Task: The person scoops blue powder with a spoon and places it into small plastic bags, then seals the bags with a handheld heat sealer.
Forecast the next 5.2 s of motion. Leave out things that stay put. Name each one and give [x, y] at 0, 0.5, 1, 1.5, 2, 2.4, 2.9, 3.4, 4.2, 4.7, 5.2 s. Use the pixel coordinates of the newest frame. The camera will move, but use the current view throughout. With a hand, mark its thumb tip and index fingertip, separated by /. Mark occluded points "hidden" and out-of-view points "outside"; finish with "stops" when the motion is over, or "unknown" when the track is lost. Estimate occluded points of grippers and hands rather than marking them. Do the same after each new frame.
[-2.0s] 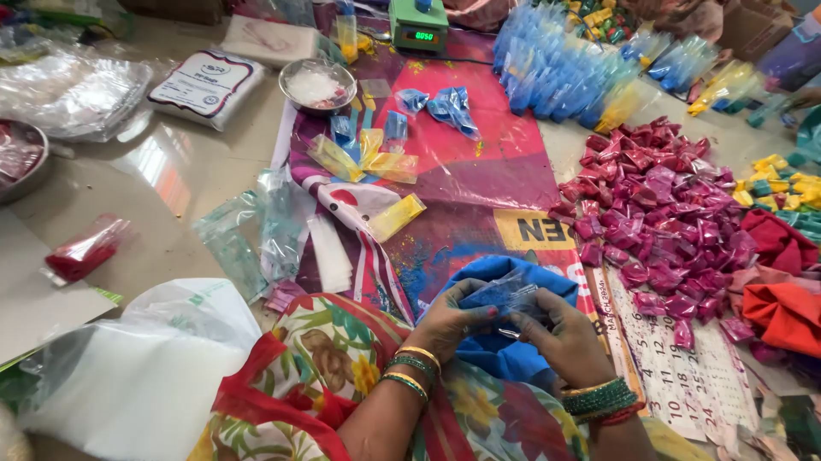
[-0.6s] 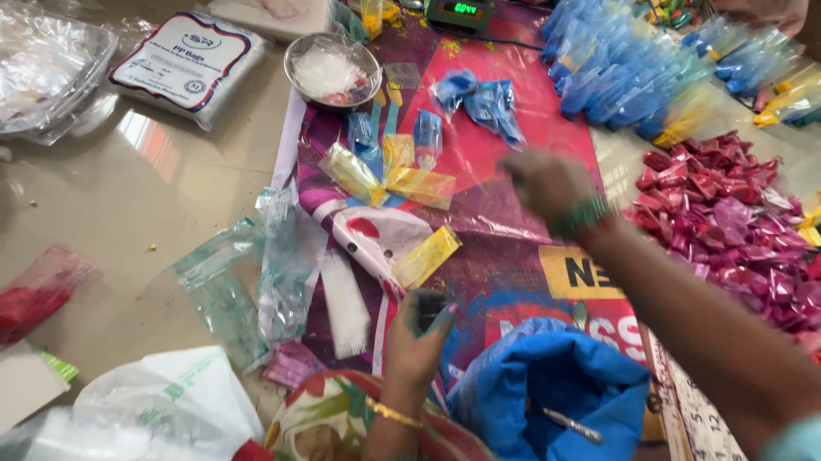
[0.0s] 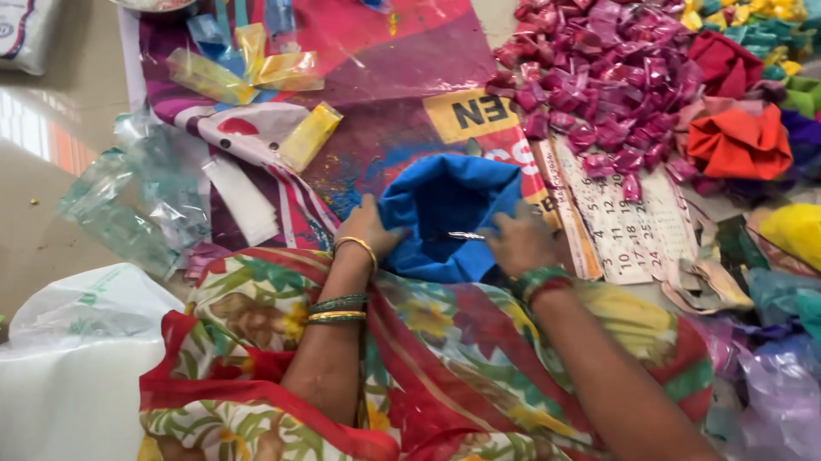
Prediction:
blue cloth sack of powder: [449, 218] [445, 212] [440, 211] [441, 216] [454, 209] [449, 205] [442, 214] [428, 211] stops
metal spoon: [462, 236] [462, 236] [471, 209] [473, 225] [481, 221] [487, 218] [495, 214] [475, 229] [476, 226] hidden hidden
small clear plastic bag: hidden hidden hidden hidden hidden hidden hidden hidden hidden [427, 189] [439, 224]
left hand: [409, 235]/[371, 204] [407, 209]/[403, 187] [403, 210]/[390, 200] [390, 235]/[363, 224] [417, 218]/[414, 197] [402, 206]/[399, 188] [421, 246]/[421, 225] [242, 185]/[237, 179] [237, 196]/[233, 197] [382, 220]/[392, 213] [389, 209]/[422, 234]
right hand: [482, 233]/[496, 223] [502, 227]/[503, 212] [493, 207]/[517, 202] [498, 208]/[500, 210] [493, 203]/[491, 197] [502, 209]/[502, 201] [505, 203]/[521, 189] [490, 209]/[506, 198] [484, 199]/[491, 192] [503, 209]/[456, 185] [481, 217]/[480, 217]

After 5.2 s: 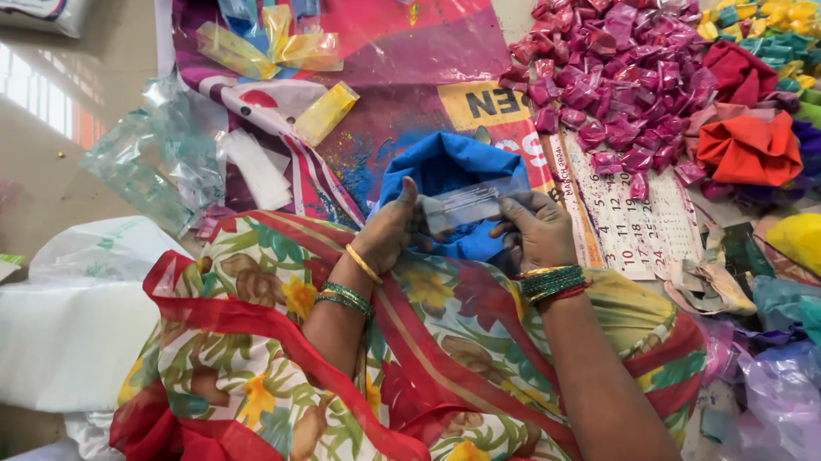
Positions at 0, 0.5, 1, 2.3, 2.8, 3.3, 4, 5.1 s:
metal spoon: hidden hidden hidden [504, 210] [504, 210] [506, 203] [499, 197] [484, 183]
small clear plastic bag: [464, 206] [444, 217] [440, 227] [452, 241] [441, 199] [431, 187] stops
left hand: [417, 186]/[446, 215] [443, 215]/[435, 223] [442, 212]/[432, 219] [452, 266]/[467, 196] [444, 241]/[444, 183] [441, 222]/[428, 166] [435, 218]/[420, 166] [433, 217]/[416, 159]
right hand: [506, 202]/[505, 202] [483, 220]/[465, 193] [460, 249]/[455, 239] [455, 264]/[439, 245] [520, 195]/[526, 188] [507, 200]/[517, 204] [521, 188]/[528, 192] [501, 195]/[510, 199]

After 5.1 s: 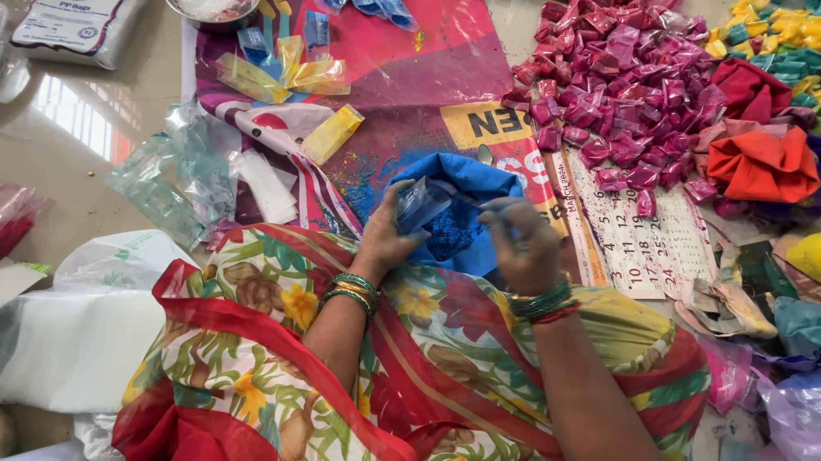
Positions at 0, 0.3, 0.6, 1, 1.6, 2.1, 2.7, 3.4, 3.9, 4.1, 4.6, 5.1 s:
metal spoon: [470, 204] [493, 219] [483, 221] [492, 210] [473, 204] [492, 211] [490, 218] [455, 206] hidden hidden hidden hidden
small clear plastic bag: [421, 205] [421, 204] [419, 204] [416, 201] [424, 209] [422, 209] [420, 208] [424, 212] [416, 208] [420, 209] [452, 215] [453, 215]
left hand: [428, 237]/[410, 182] [429, 235]/[409, 179] [427, 235]/[407, 179] [425, 233]/[403, 178] [426, 242]/[414, 182] [427, 242]/[408, 178] [427, 240]/[406, 180] [430, 249]/[415, 182] [432, 241]/[403, 176] [438, 242]/[404, 176] [437, 253]/[445, 207] [414, 222]/[433, 196]
right hand: [487, 215]/[496, 218] [510, 208]/[519, 213] [497, 212]/[506, 215] [522, 206]/[533, 210] [501, 201]/[513, 205] [510, 203]/[516, 208] [520, 209]/[529, 212] [476, 203]/[482, 206] [511, 218]/[520, 217] [476, 221]/[497, 188] [472, 232]/[464, 220] [489, 233]/[480, 222]

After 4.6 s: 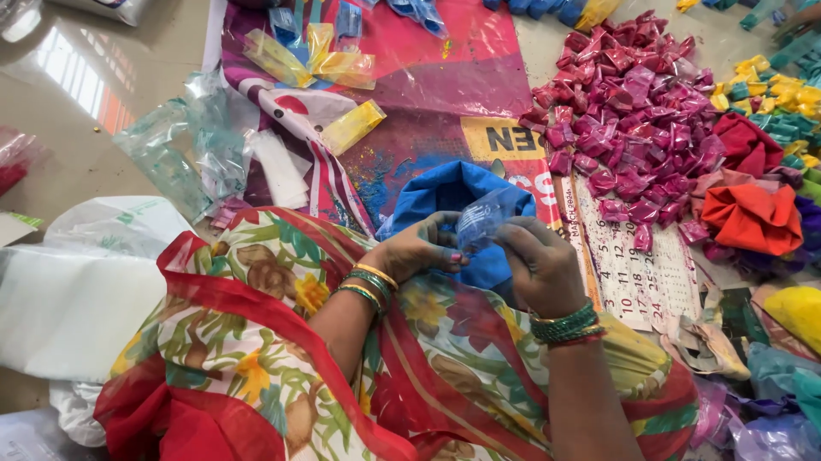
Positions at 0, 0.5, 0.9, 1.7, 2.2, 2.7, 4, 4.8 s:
small clear plastic bag: [480, 224] [486, 224] [485, 220] [488, 238] [501, 231] [501, 229] [491, 257] [434, 196]
left hand: [457, 259]/[466, 216] [443, 225]/[461, 203] [437, 209]/[445, 211] [469, 275]/[481, 235] [463, 242]/[460, 231] [460, 231]/[456, 233] [467, 280]/[486, 251] [399, 187]/[430, 184]
right hand: [502, 243]/[498, 230] [516, 246]/[510, 234] [504, 246]/[506, 230] [509, 243]/[504, 221] [526, 243]/[521, 241] [529, 238]/[528, 235] [526, 244]/[504, 233] [519, 234]/[531, 237]

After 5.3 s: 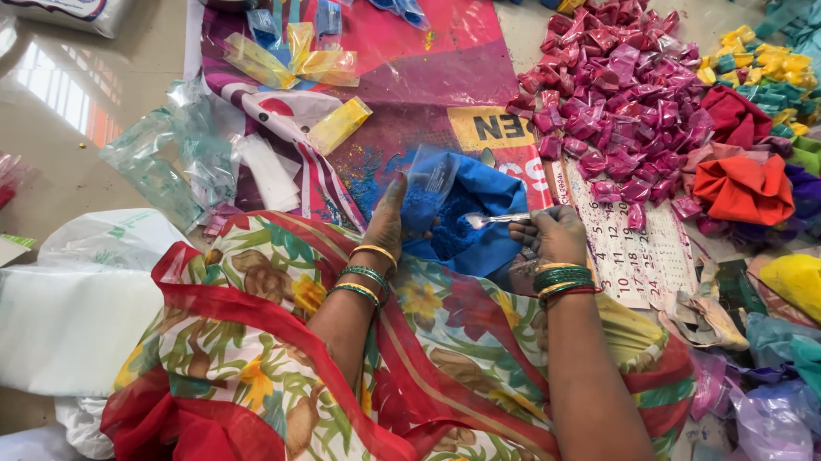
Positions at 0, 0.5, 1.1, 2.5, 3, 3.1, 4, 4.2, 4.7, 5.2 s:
metal spoon: [500, 219] [548, 196] [541, 187] [454, 187] hidden hidden hidden hidden hidden hidden
small clear plastic bag: [427, 188] [450, 216] [440, 201] outside outside stops
small clear plastic bag: hidden hidden hidden hidden hidden hidden [390, 115] [464, 136] [494, 189] [488, 217]
left hand: [400, 174]/[421, 180] [428, 195]/[447, 196] [411, 194]/[431, 181] [217, 177]/[228, 176] [217, 182]/[234, 171] [218, 185]/[233, 174] [331, 127]/[322, 132] [401, 145]/[411, 168] [458, 202]/[458, 204] [463, 205]/[457, 201]
right hand: [536, 210]/[541, 212] [594, 199]/[600, 202] [577, 201]/[582, 204] [366, 8]/outside [305, 185]/[308, 166] [303, 179]/[308, 161] [375, 147]/[374, 146] [438, 161]/[435, 162] [475, 208]/[471, 203] [512, 227]/[512, 226]

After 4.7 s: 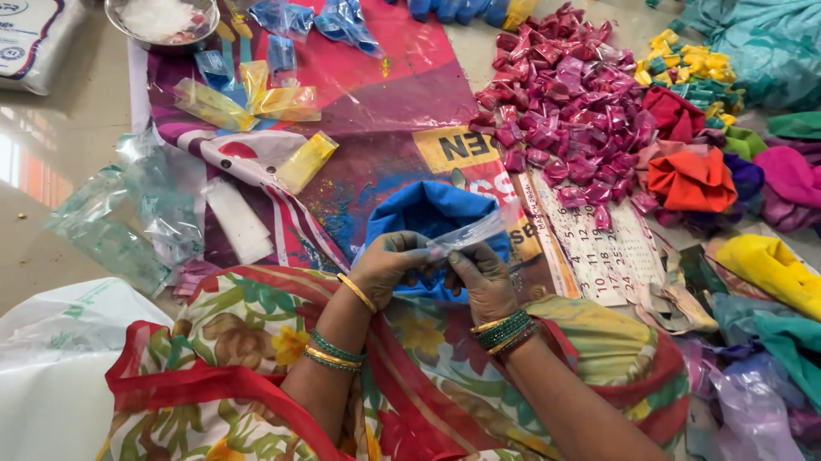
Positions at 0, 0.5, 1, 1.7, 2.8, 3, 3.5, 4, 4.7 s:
small clear plastic bag: [471, 233] [467, 260] [468, 258] [456, 283] [450, 301] [446, 302] [438, 271] [398, 230] [399, 237]
left hand: [436, 251]/[435, 251] [441, 253]/[434, 248] [435, 251]/[434, 256] [452, 271]/[441, 282] [439, 332]/[467, 263] [443, 322]/[465, 265] [436, 302]/[449, 252] [416, 264]/[394, 210] [413, 269]/[397, 216]
right hand: [454, 255]/[448, 250] [492, 267]/[491, 263] [492, 265]/[493, 261] [466, 290]/[460, 284] [445, 323]/[429, 307] [446, 326]/[434, 309] [502, 239]/[505, 244] [471, 249]/[491, 237] [457, 243]/[451, 234]

